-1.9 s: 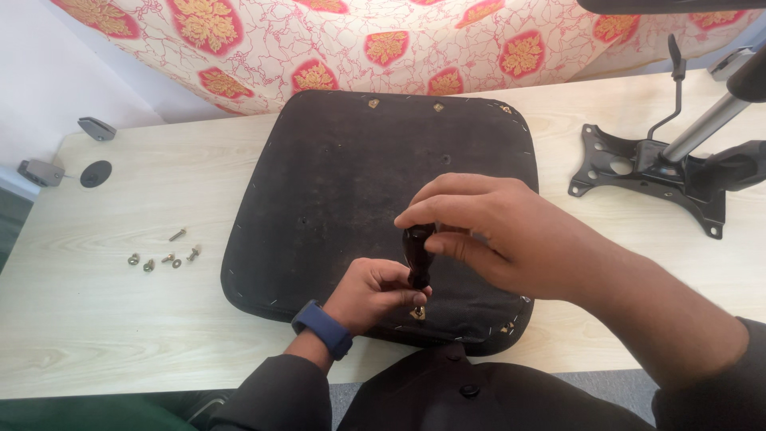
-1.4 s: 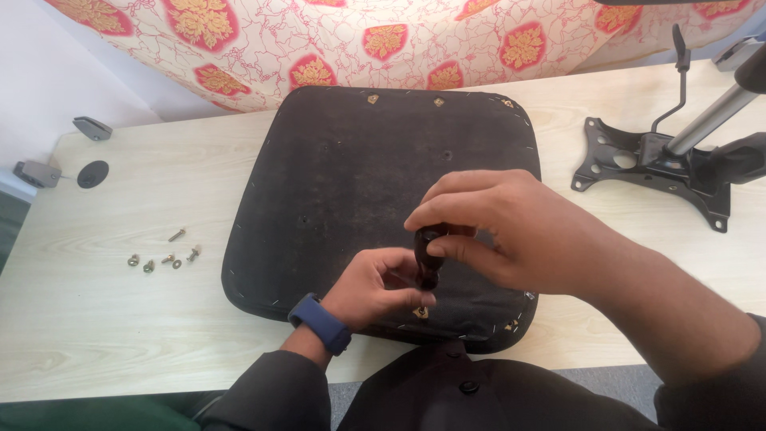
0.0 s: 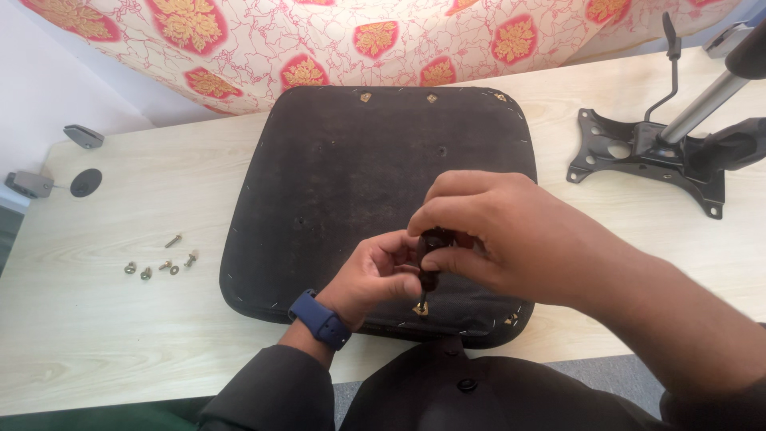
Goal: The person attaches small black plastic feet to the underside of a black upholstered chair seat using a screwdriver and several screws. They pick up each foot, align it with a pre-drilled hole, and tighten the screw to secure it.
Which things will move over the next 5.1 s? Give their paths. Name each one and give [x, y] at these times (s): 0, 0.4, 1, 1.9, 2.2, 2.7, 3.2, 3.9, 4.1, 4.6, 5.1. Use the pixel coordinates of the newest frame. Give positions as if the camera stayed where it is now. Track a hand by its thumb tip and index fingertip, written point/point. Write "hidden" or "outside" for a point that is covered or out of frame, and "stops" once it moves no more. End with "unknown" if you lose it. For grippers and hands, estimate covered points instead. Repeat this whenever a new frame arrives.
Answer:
black-handled screwdriver: [431, 256] [434, 256] [430, 252] [447, 267] [465, 273] [457, 271] [464, 269] [456, 262] [467, 268] [458, 272] [457, 267]
left hand: [422, 278]/[433, 254] [427, 290]/[427, 254] [431, 281]/[434, 257] [449, 292]/[460, 277] [450, 289]/[457, 264] [451, 288]/[467, 275] [454, 283]/[469, 267] [446, 279]/[462, 262] [442, 291]/[459, 260] [445, 293]/[463, 268] [441, 285]/[471, 251]
right hand: [432, 267]/[420, 236] [435, 279]/[426, 240] [413, 280]/[407, 236] [443, 277]/[426, 244] [444, 287]/[452, 248] [442, 284]/[432, 233] [470, 292]/[458, 236] [457, 285]/[452, 235] [466, 289]/[479, 249] [443, 291]/[436, 238] [461, 281]/[445, 242]

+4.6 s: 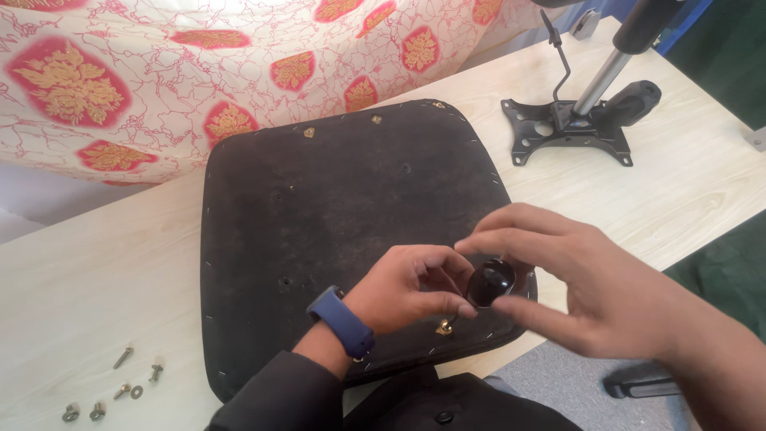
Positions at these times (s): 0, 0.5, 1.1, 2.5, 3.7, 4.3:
black-handled screwdriver: [486, 286] [481, 281] [473, 276] [478, 277] [481, 290] [493, 292]
left hand: [472, 310]/[475, 279] [471, 305]/[479, 260] [467, 286]/[475, 241] [468, 281]/[478, 252] [473, 300]/[482, 265] [483, 291]/[481, 259]
right hand: [493, 313]/[466, 260] [499, 295]/[469, 261] [495, 289]/[464, 251] [487, 297]/[468, 247] [500, 303]/[469, 266] [520, 314]/[481, 267]

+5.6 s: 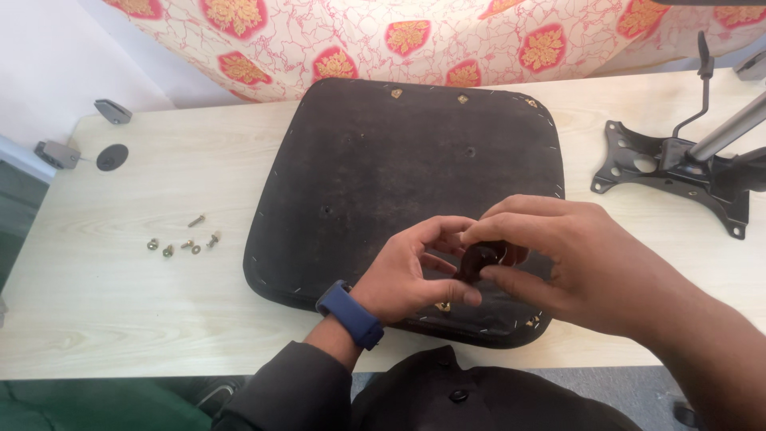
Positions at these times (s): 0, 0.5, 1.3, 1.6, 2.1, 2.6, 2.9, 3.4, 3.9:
black-handled screwdriver: [478, 261] [479, 253] [470, 248] [471, 250] [466, 246] [471, 254] [477, 255] [466, 259] [467, 257]
left hand: [473, 295]/[475, 235] [472, 289]/[463, 252] [481, 263]/[470, 224] [481, 264]/[465, 230] [479, 262]/[426, 174] [479, 272]/[420, 163] [473, 279]/[436, 178] [455, 276]/[455, 202] [459, 292]/[459, 204]
right hand: [484, 281]/[461, 239] [490, 273]/[477, 232] [486, 266]/[471, 228] [480, 268]/[465, 227] [478, 266]/[462, 229] [471, 286]/[464, 240] [477, 286]/[475, 240] [475, 281]/[456, 238] [465, 282]/[455, 230]

